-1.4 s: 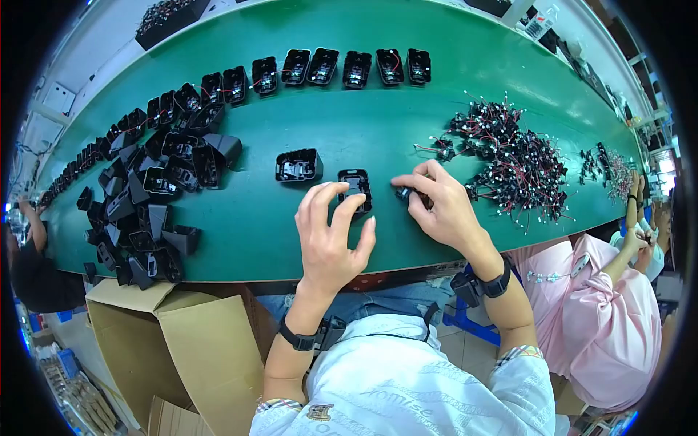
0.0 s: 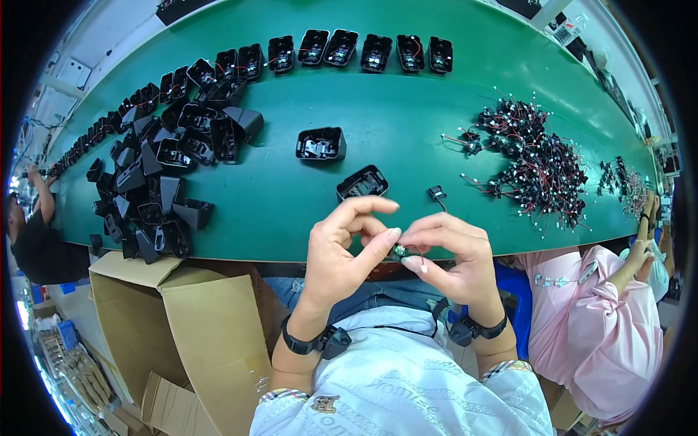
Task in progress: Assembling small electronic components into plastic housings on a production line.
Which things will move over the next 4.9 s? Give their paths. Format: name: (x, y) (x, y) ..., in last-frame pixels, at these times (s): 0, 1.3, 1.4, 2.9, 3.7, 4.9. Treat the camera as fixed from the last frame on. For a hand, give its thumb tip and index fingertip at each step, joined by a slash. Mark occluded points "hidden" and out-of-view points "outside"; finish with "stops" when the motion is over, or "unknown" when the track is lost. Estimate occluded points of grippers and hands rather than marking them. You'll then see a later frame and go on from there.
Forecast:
black plastic housing: (362, 184) (362, 184) (363, 190) (455, 79) (431, 46) (431, 46)
black plastic housing: (321, 145) (321, 145) (321, 145) (320, 146) (337, 172) (345, 175)
small wired electronic component: (399, 251) (413, 239) (411, 239) hidden hidden hidden
small wired electronic component: (436, 193) (436, 193) (436, 193) (436, 193) (436, 193) (400, 230)
left hand: (394, 231)/(390, 211) (375, 217)/(345, 172) (372, 216)/(347, 174) (341, 165)/(309, 124) (358, 189)/(355, 165) (390, 234)/(391, 222)
right hand: (414, 253)/(405, 236) (419, 243)/(426, 236) (420, 241)/(426, 235) (450, 114)/(459, 95) (471, 122)/(461, 100) (407, 243)/(410, 223)

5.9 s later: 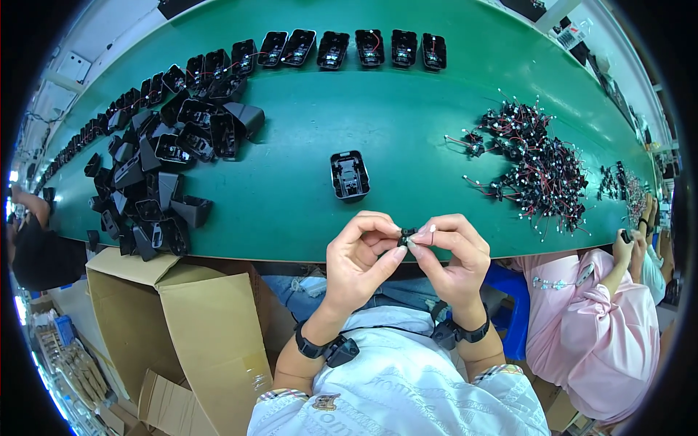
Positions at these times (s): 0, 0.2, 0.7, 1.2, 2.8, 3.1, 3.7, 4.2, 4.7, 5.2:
black plastic housing: (349, 175) (349, 175) (349, 175) (349, 175) (374, 245) (398, 204) (442, 50) (438, 50) (416, 45) (416, 45)
black plastic housing: (224, 135) (224, 135) (224, 135) (224, 135) (224, 135) (224, 135) (224, 135) (230, 138) (232, 140) (328, 200)
small wired electronic component: (407, 237) (404, 241) (410, 236) (415, 232) (371, 249) hidden hidden hidden hidden hidden
left hand: (399, 253)/(392, 230) (396, 247)/(391, 223) (397, 249)/(398, 222) (367, 212)/(329, 163) (350, 238)/(382, 211) (355, 209)/(353, 165) (252, 147)/(227, 117) (245, 142)/(222, 119) (245, 146)/(218, 118) (346, 216)/(318, 167)
right hand: (413, 245)/(418, 238) (412, 248)/(417, 239) (410, 248)/(414, 240) (416, 239)/(420, 232) (379, 271)/(380, 250) (404, 227)/(405, 193) (438, 70)/(441, 56) (446, 76)/(438, 55) (465, 98)/(459, 73) (459, 152)/(463, 130)

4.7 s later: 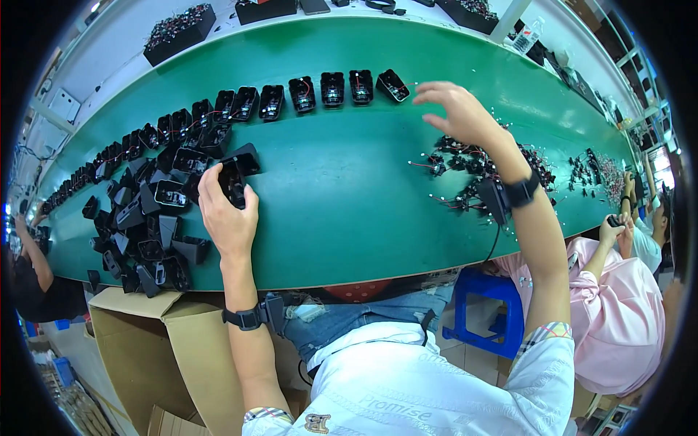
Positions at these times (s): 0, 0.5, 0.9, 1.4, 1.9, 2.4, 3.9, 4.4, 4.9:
black plastic housing: (231, 183) (319, 227) (343, 231) (356, 242) (358, 247) (355, 241) (379, 78) stops
black plastic housing: (246, 159) (246, 159) (246, 159) (246, 159) (246, 159) (246, 159) (296, 190) (339, 212) (340, 215)
small wired electronic component: hidden (428, 163) (420, 186) (368, 249) (360, 255) (355, 250) hidden hidden hidden
small wired electronic component: hidden hidden hidden (416, 193) (416, 193) (416, 193) hidden (409, 188) (383, 206)
left hand: (242, 189)/(218, 164) (336, 241)/(307, 199) (353, 253)/(327, 202) (367, 268)/(346, 211) (373, 271)/(351, 215) (375, 265)/(335, 217) (310, 212)/(288, 182) (348, 239)/(330, 210) (346, 241)/(333, 216)
right hand: (426, 122)/(418, 102) (427, 171)/(427, 151) (425, 187)/(426, 180) (380, 254)/(379, 250) (373, 264)/(369, 259) (363, 279)/(364, 237) (423, 189)/(426, 169) (416, 195)/(410, 183) (398, 209)/(394, 190)

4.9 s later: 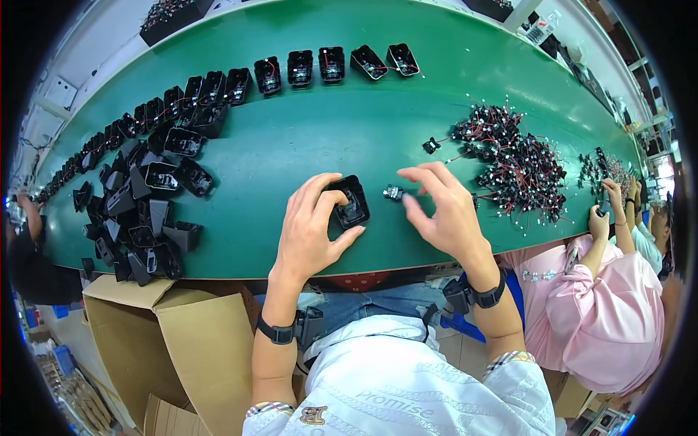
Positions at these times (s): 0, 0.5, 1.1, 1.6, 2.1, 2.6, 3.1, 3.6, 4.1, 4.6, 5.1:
black plastic housing: (349, 202) (350, 201) (357, 212) (354, 215) (354, 212) (424, 63) (417, 57) (408, 54) stops
black plastic housing: (194, 178) (194, 178) (194, 178) (194, 178) (194, 178) (196, 179) (230, 177) (351, 208) (354, 210) (364, 211) (368, 211)
small wired electronic component: (394, 193) (389, 206) (386, 214) (359, 224) hidden hidden hidden hidden hidden hidden hidden
small wired electronic component: (431, 145) (431, 145) (431, 145) (431, 145) (431, 145) (431, 145) (431, 145) (435, 146) (424, 183) (379, 220) (368, 220)
left hand: (355, 227)/(342, 202) (353, 226)/(342, 189) (361, 236)/(351, 181) (364, 240)/(351, 186) (367, 236)/(348, 188) (225, 181)/(194, 153) (244, 191)/(219, 154) (356, 226)/(351, 177) (361, 229)/(354, 179) (370, 235)/(360, 174) (371, 238)/(366, 178)
right hand: (410, 196)/(406, 177) (399, 210)/(396, 201) (393, 216)/(395, 209) (369, 229)/(369, 220) (361, 245)/(363, 186) (425, 83)/(423, 48) (413, 74)/(416, 42) (430, 150)/(443, 137) (426, 191)/(425, 181) (384, 230)/(384, 224) (379, 227)/(377, 221)

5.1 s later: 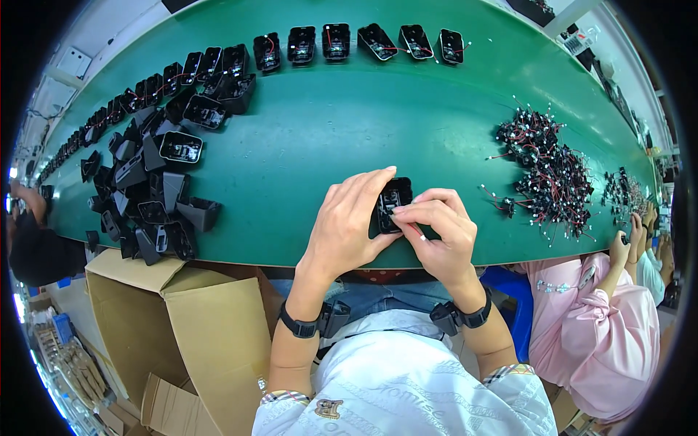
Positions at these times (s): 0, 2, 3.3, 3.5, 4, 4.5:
black plastic housing: (394, 205) (384, 190) (466, 58) (474, 53) (468, 49) (468, 49)
black plastic housing: (238, 94) (238, 94) (238, 94) (238, 94) (238, 94) (297, 93)
left hand: (390, 230)/(394, 168) (387, 210)/(378, 158) (402, 207)/(382, 147) (399, 201)/(387, 154) (354, 165)/(343, 132) (294, 116)/(282, 92)
right hand: (401, 221)/(402, 216) (402, 216)/(402, 206) (463, 79)/(476, 69) (466, 62)/(483, 60) (490, 83)/(500, 68) (508, 209)/(513, 199)

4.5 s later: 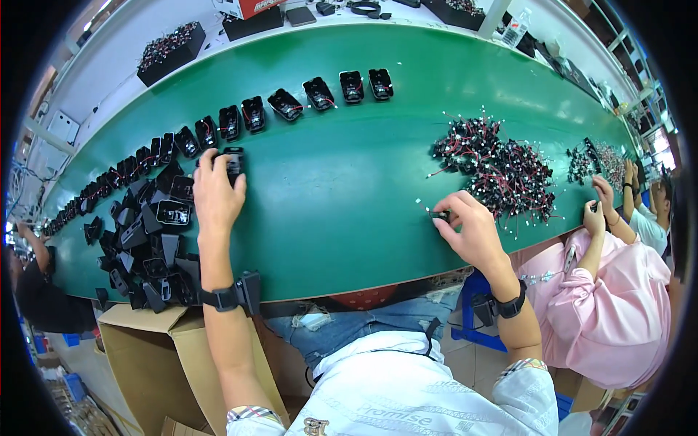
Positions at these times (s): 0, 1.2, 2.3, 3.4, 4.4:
black plastic housing: (232, 165) (372, 228) hidden (352, 255) (345, 261)
small wired electronic component: (441, 216) (444, 210) (432, 233) (380, 277) (362, 272)
left hand: (240, 178)/(227, 158) (388, 264)/(366, 220) unknown
right hand: (440, 222)/(442, 212) (447, 216)/(448, 207) (438, 238)/(441, 231) (393, 274)/(390, 270) (376, 277)/(370, 273)

